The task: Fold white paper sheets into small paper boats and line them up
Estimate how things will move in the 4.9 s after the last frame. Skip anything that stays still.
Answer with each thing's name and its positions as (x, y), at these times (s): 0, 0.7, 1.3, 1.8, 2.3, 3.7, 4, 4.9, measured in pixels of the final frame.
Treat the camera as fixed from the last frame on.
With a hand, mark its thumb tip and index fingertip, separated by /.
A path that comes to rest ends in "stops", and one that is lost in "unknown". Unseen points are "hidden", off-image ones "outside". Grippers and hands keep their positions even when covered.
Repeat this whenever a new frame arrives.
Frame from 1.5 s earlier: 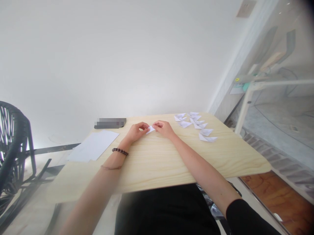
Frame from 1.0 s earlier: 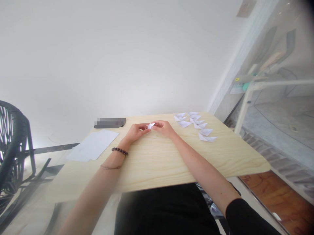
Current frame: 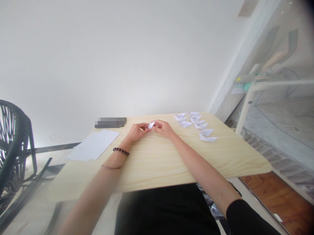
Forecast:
left hand: (151, 130)/(151, 125) (151, 129)/(150, 126) (149, 123)/(152, 125) (151, 124)/(155, 129) (150, 125)/(153, 128) stops

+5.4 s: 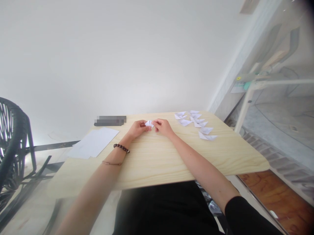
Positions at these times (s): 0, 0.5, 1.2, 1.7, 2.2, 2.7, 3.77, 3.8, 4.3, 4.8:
right hand: (153, 123)/(152, 125) (152, 126)/(151, 124) (153, 127)/(152, 128) (152, 129)/(152, 127) (152, 130)/(152, 128) (153, 129)/(152, 127) (157, 128)/(154, 128) (157, 128)/(154, 128) (155, 127)/(153, 127) (153, 128)/(153, 127)

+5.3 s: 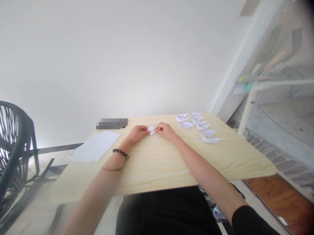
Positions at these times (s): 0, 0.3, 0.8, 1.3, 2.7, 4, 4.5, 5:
left hand: (151, 132)/(151, 131) (152, 132)/(152, 131) (153, 135)/(152, 133) (150, 129)/(150, 130) (153, 135)/(151, 134) (152, 129)/(152, 129) (150, 126)/(151, 126) (146, 123)/(147, 124)
right hand: (155, 130)/(156, 132) (155, 129)/(155, 131) (154, 130)/(155, 132) (155, 130)/(156, 132) (155, 129)/(155, 132) (155, 129)/(154, 130) (155, 126)/(154, 128) (159, 123)/(158, 123)

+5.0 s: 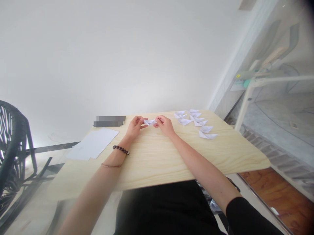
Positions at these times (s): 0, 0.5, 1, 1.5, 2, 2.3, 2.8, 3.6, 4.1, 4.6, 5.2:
left hand: (144, 120)/(144, 120) (148, 128)/(150, 124) (147, 125)/(150, 125) (148, 125)/(149, 125) (149, 129)/(148, 125) (149, 126)/(147, 126) (149, 126)/(147, 126) (148, 125)/(147, 124) (150, 126)/(150, 122) (149, 124)/(149, 123) (148, 127)/(150, 126)
right hand: (156, 119)/(155, 120) (155, 121)/(154, 122) (153, 123)/(151, 123) (154, 122)/(153, 122) (155, 121)/(154, 122) (155, 120)/(155, 121) (153, 127)/(157, 122) (153, 123)/(158, 121) (155, 121)/(159, 120) (153, 122)/(153, 123) (151, 126)/(149, 126)

